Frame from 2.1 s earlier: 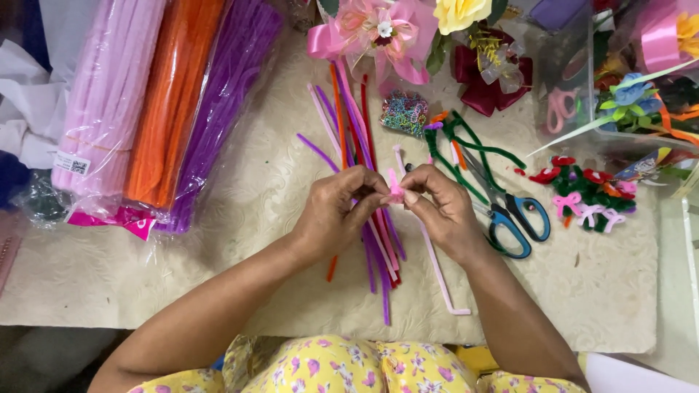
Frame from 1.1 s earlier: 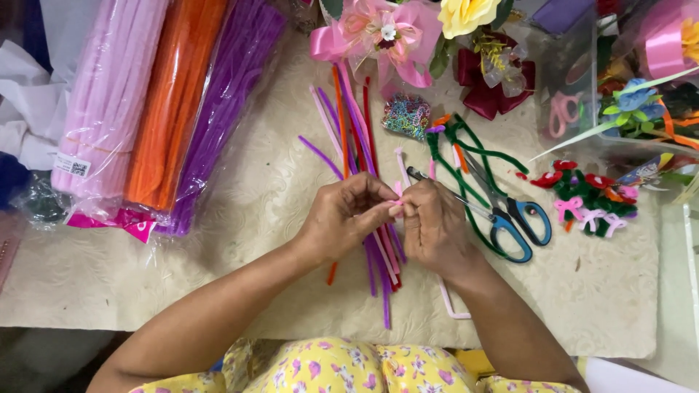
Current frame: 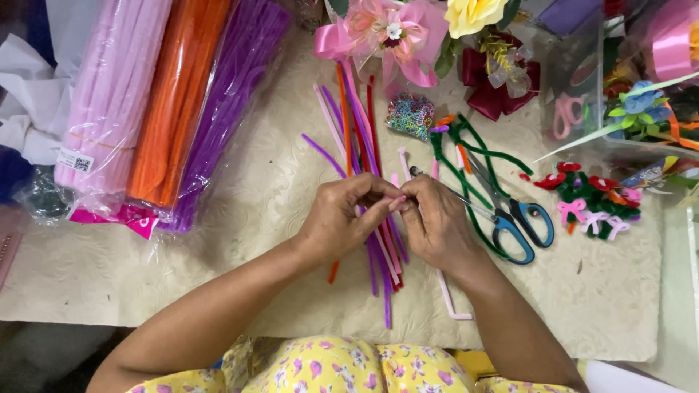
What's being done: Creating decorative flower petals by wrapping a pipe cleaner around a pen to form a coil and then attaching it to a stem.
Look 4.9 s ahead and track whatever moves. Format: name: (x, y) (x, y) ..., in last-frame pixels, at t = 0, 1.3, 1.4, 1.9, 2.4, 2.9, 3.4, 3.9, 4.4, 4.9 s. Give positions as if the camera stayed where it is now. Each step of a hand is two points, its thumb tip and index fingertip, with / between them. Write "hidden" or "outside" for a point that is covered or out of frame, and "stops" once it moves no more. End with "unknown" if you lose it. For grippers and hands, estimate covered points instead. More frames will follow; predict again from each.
right hand: (401, 199)/(400, 198) (409, 203)/(406, 208) (410, 203)/(406, 208) (410, 205)/(408, 209) (403, 200)/(404, 199) (406, 197)/(400, 200) (407, 197)/(404, 199) (404, 198)/(404, 198) (413, 191)/(407, 199) (411, 194)/(404, 199)

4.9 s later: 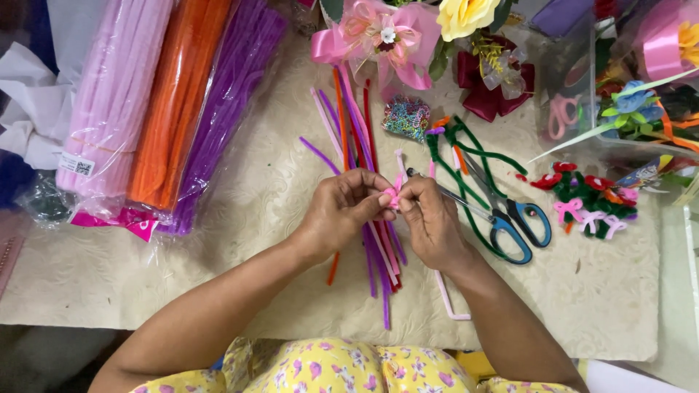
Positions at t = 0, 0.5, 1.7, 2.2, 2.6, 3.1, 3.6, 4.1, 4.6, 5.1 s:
small coiled pink pipe cleaner flower: (393, 196) (394, 197) (394, 209) (393, 191) (395, 189) (396, 197) (392, 195) (396, 194) (399, 198) (402, 213)
left hand: (389, 197)/(392, 187) (387, 197)/(389, 188) (394, 207)/(402, 201) (385, 189)/(396, 177) (384, 192)/(388, 179) (393, 196)/(394, 191) (386, 193)/(388, 188) (387, 195)/(389, 192) (391, 201)/(394, 199) (394, 212)/(395, 210)
right hand: (406, 196)/(399, 201) (415, 186)/(398, 167) (386, 222)/(388, 211) (414, 196)/(404, 187) (399, 198)/(399, 197) (396, 203)/(393, 204) (389, 209)/(389, 205) (394, 206)/(389, 208) (399, 205)/(396, 210) (406, 223)/(406, 222)

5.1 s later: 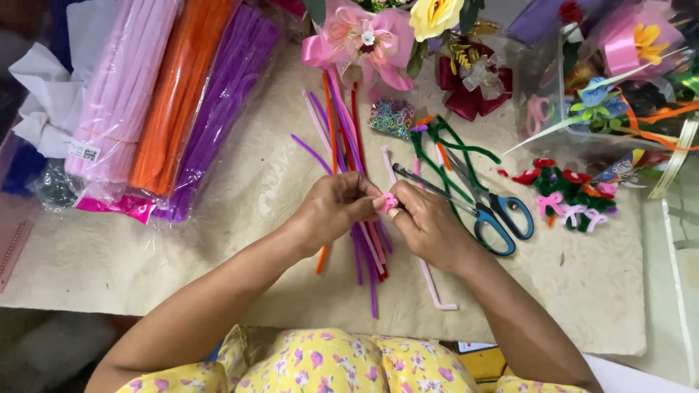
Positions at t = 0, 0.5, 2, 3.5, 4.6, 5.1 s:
small coiled pink pipe cleaner flower: (389, 202) (385, 194) (380, 203) (391, 178) (386, 175) (386, 175)
long orange pipe cleaner: (334, 169) (334, 169) (334, 169) (335, 174) (403, 218) (452, 231)
left hand: (381, 200)/(382, 199) (387, 198)/(391, 186) (373, 197)/(379, 196) (341, 179)/(344, 162) (397, 240)/(401, 228) (374, 190)/(376, 170)
right hand: (393, 211)/(393, 210) (399, 194)/(384, 182) (405, 202)/(390, 193) (391, 189)/(398, 189) (427, 176)/(412, 190) (421, 204)/(417, 220)

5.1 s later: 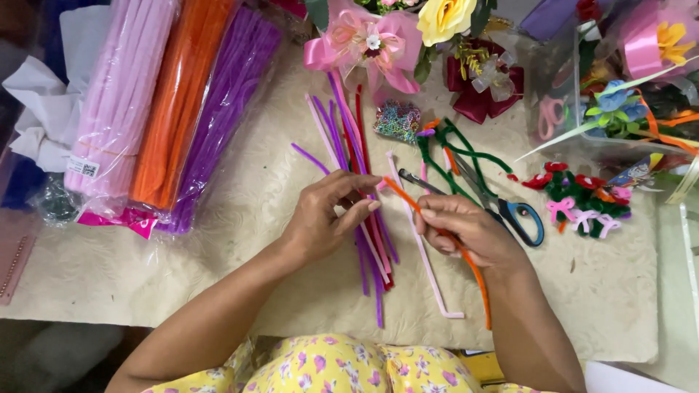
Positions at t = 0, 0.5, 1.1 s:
left hand: (375, 200)/(377, 179) (368, 193)/(375, 184) (363, 191)/(372, 189)
right hand: (423, 212)/(419, 228) (409, 219)/(406, 236) (405, 222)/(402, 238)

